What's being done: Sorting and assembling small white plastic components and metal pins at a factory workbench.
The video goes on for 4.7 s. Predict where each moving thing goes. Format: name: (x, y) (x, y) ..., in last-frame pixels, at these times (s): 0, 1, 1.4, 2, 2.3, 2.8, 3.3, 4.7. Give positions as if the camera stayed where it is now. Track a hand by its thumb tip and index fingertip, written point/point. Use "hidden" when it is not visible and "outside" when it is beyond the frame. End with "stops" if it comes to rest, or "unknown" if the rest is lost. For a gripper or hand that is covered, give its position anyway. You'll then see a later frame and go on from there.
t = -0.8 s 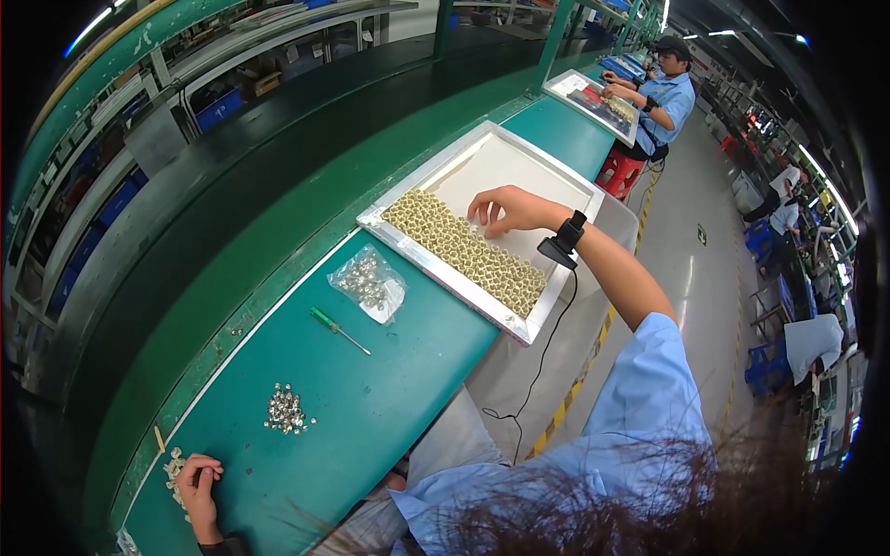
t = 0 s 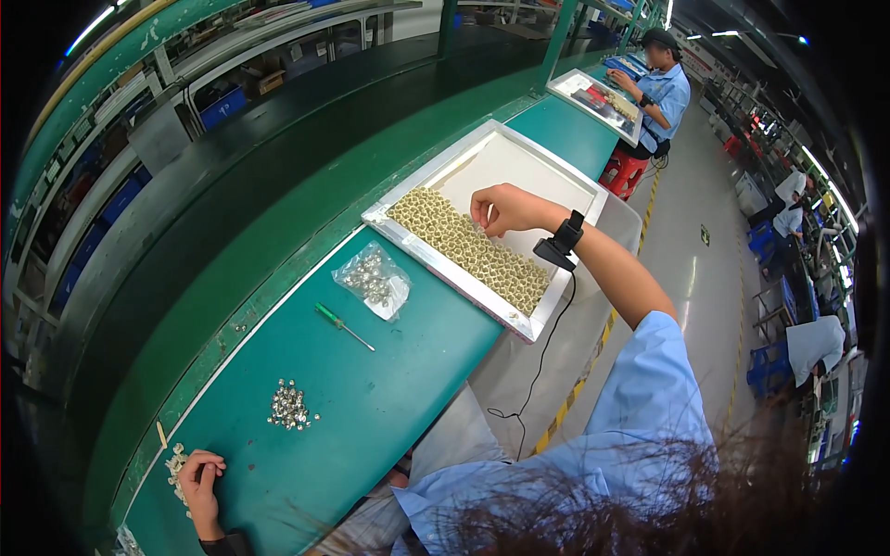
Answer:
bunch of white plastic components: (175, 470) (175, 470) (175, 470) (175, 470) (192, 485) (214, 505) stops
right hand: (488, 235)/(482, 225) (499, 222)/(481, 200) (290, 516)/(273, 508) (209, 505)/(201, 500) (210, 458)/(203, 456) (214, 451)/(207, 447) (211, 480)/(206, 478) (247, 485)/(239, 486)

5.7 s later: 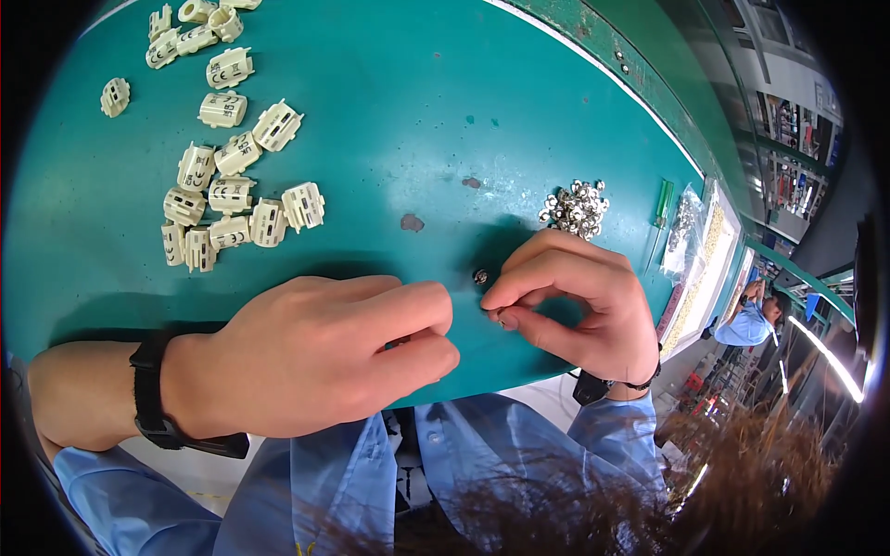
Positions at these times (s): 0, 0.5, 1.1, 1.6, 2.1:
small metal pin: (494, 316) (484, 311) (481, 320) (473, 328) (429, 365)
left hand: (403, 375)/(417, 362) (403, 380)/(424, 360) (402, 368)/(443, 352) (401, 368)/(418, 352) (394, 364)/(403, 349)
right hand: (504, 316)/(489, 305) (503, 323)/(493, 303) (493, 333)/(490, 312) (485, 340)/(489, 320) (442, 374)/(443, 359)

